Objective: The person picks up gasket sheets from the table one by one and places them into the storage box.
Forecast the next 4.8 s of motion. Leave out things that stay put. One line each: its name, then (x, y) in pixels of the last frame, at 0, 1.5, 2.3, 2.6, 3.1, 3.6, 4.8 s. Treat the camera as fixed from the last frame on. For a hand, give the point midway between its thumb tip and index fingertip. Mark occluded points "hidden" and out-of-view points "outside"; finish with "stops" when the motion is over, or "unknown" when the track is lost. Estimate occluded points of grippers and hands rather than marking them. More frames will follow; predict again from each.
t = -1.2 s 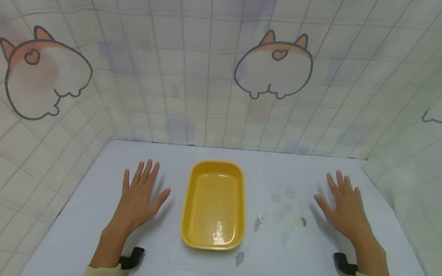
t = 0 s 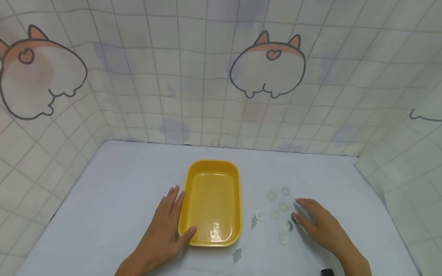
metal washer gasket: (295, 218) (297, 217) (298, 215) (298, 213) (297, 207) (283, 201) (238, 190)
right hand: (292, 205) (293, 215) (291, 217) (292, 214) (292, 207) (278, 201) (235, 190)

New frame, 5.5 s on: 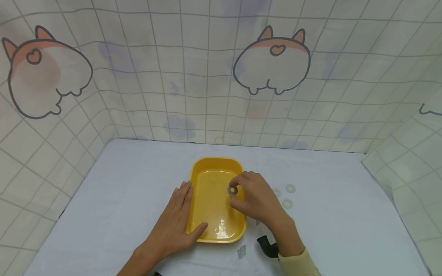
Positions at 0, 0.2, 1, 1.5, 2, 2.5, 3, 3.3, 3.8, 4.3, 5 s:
metal washer gasket: (233, 190) (231, 191) (228, 191) (223, 193) (225, 199) stops
right hand: (231, 190) (229, 190) (226, 191) (223, 192) (237, 191) (262, 204) (281, 220) (285, 226) (285, 228) (284, 234) (283, 233)

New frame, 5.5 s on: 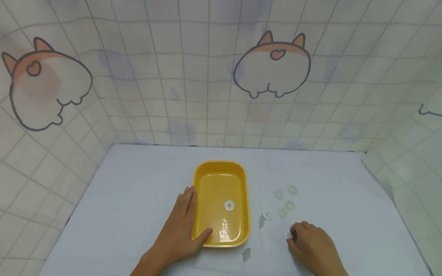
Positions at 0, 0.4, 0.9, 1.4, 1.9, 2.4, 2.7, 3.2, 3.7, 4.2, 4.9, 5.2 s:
metal washer gasket: (289, 235) (289, 234) (288, 234) (290, 234) (290, 235) (284, 231) (282, 228) (280, 223) (277, 214) (270, 209) (254, 198) (247, 194)
right hand: (287, 235) (288, 234) (289, 236) (288, 235) (286, 233) (283, 229) (281, 225) (278, 220) (274, 213) (267, 208) (251, 198) (243, 195)

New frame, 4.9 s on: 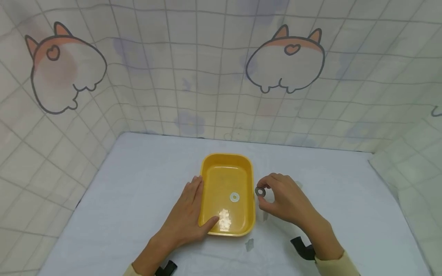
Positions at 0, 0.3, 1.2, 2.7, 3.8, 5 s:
metal washer gasket: (260, 192) (253, 188) (242, 179) (232, 177) (234, 180) (234, 180)
right hand: (257, 192) (250, 188) (240, 179) (231, 175) (250, 182) (281, 199)

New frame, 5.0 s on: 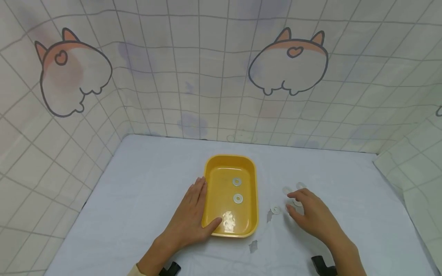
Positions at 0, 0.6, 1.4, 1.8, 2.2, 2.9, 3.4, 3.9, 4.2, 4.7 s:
metal washer gasket: hidden (302, 218) (303, 220) (303, 220) (304, 221) (303, 221) (303, 221) (302, 221) (300, 219) (293, 213)
right hand: (284, 200) (293, 210) (298, 217) (298, 217) (298, 218) (297, 220) (298, 220) (298, 220) (296, 219) (290, 213)

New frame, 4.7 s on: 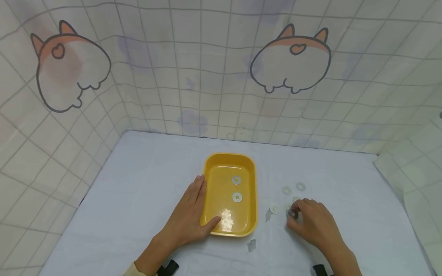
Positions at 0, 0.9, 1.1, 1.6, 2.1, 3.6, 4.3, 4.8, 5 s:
metal washer gasket: (292, 212) (282, 201) (279, 200) (274, 196) (269, 188) (243, 171) (234, 169) (226, 169) (224, 175)
right hand: (289, 213) (278, 201) (276, 199) (271, 195) (266, 189) (242, 172) (233, 170) (225, 169) (223, 167)

